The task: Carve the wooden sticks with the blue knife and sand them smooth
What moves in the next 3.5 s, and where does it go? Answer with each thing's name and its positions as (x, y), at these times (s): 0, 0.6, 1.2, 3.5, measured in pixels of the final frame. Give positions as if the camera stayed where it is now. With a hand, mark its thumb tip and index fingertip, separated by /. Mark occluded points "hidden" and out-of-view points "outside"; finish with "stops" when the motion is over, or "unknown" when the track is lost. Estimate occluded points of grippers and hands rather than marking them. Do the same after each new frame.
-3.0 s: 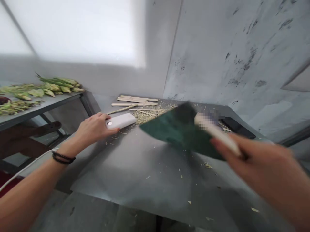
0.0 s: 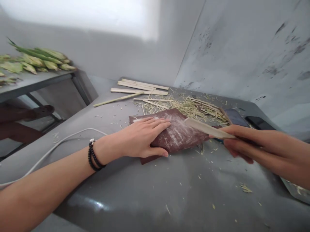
brown sandpaper sheet with green back: (170, 133) (167, 131) (167, 130) (168, 125)
flat bamboo stick: (211, 158) (217, 124) (208, 118) (189, 108)
left hand: (168, 156)/(172, 126) (165, 157)/(172, 125) (165, 157)/(176, 128) (165, 150)/(177, 128)

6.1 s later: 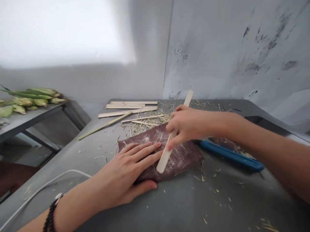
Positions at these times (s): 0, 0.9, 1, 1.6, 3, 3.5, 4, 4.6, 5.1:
brown sandpaper sheet with green back: (159, 152) (152, 154) (157, 154) (155, 159) (156, 156) (157, 150) (159, 153) (157, 152) (157, 151)
flat bamboo stick: (175, 131) (168, 154) (172, 131) (212, 146) (196, 177) (197, 172) (226, 138) (195, 131) (194, 133)
left hand: (156, 185)/(167, 155) (158, 190)/(165, 155) (157, 190)/(165, 154) (155, 188)/(160, 157) (153, 185)/(157, 150) (155, 187)/(158, 149) (150, 187)/(162, 156) (151, 182)/(165, 157) (151, 183)/(165, 158)
right hand: (164, 162)/(182, 149) (166, 170)/(176, 149) (161, 162)/(174, 146) (210, 154)/(198, 141) (201, 183)/(180, 163) (206, 179)/(186, 159) (196, 160)/(197, 158) (175, 156)/(189, 150) (175, 156)/(188, 149)

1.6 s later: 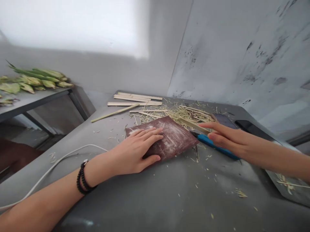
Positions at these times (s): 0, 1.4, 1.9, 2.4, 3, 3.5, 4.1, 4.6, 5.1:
flat bamboo stick: (208, 132) (194, 153) (194, 151) (220, 126) (196, 121) (195, 122) (200, 118) (193, 123) (192, 124)
left hand: (162, 159)/(166, 139) (160, 158)/(163, 134) (161, 159)/(164, 133) (157, 159)/(168, 138) stops
right hand: (207, 136)/(198, 129) (197, 157)/(181, 144) (200, 156)/(187, 141) (195, 141)/(195, 142) (178, 139)/(188, 136) (178, 139)/(188, 135) (178, 138)/(188, 135) (176, 138)/(187, 136) (174, 139)/(184, 137)

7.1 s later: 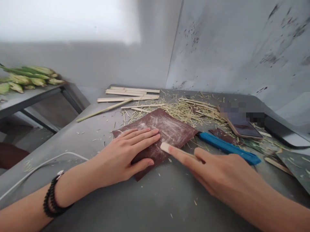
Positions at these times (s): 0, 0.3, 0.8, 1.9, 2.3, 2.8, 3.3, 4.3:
flat bamboo stick: (191, 158) (195, 151) (193, 157) (198, 142) (205, 131) (230, 165) (247, 175) (259, 166)
right hand: (199, 150)/(183, 130) (209, 152)/(178, 136) (200, 154)/(173, 141) (197, 153)/(171, 139) (201, 140)/(184, 126) (209, 145)/(190, 139) (192, 153)/(174, 140) (194, 150)/(172, 137)

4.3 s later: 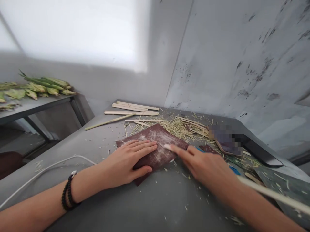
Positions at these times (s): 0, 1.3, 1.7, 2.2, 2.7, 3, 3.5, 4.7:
brown sandpaper sheet with green back: (152, 149) (153, 149) (152, 150) (153, 149) (154, 151) (155, 152) (155, 151) (157, 153)
flat bamboo stick: (235, 177) (229, 190) (232, 191) (232, 183) (213, 177) (234, 186) (234, 184) (194, 165)
right hand: (186, 163)/(168, 149) (187, 164)/(166, 151) (187, 164)/(167, 150) (187, 163)/(167, 149) (186, 162)/(172, 150) (186, 164)/(169, 151) (188, 166)/(167, 152) (187, 166)/(174, 150)

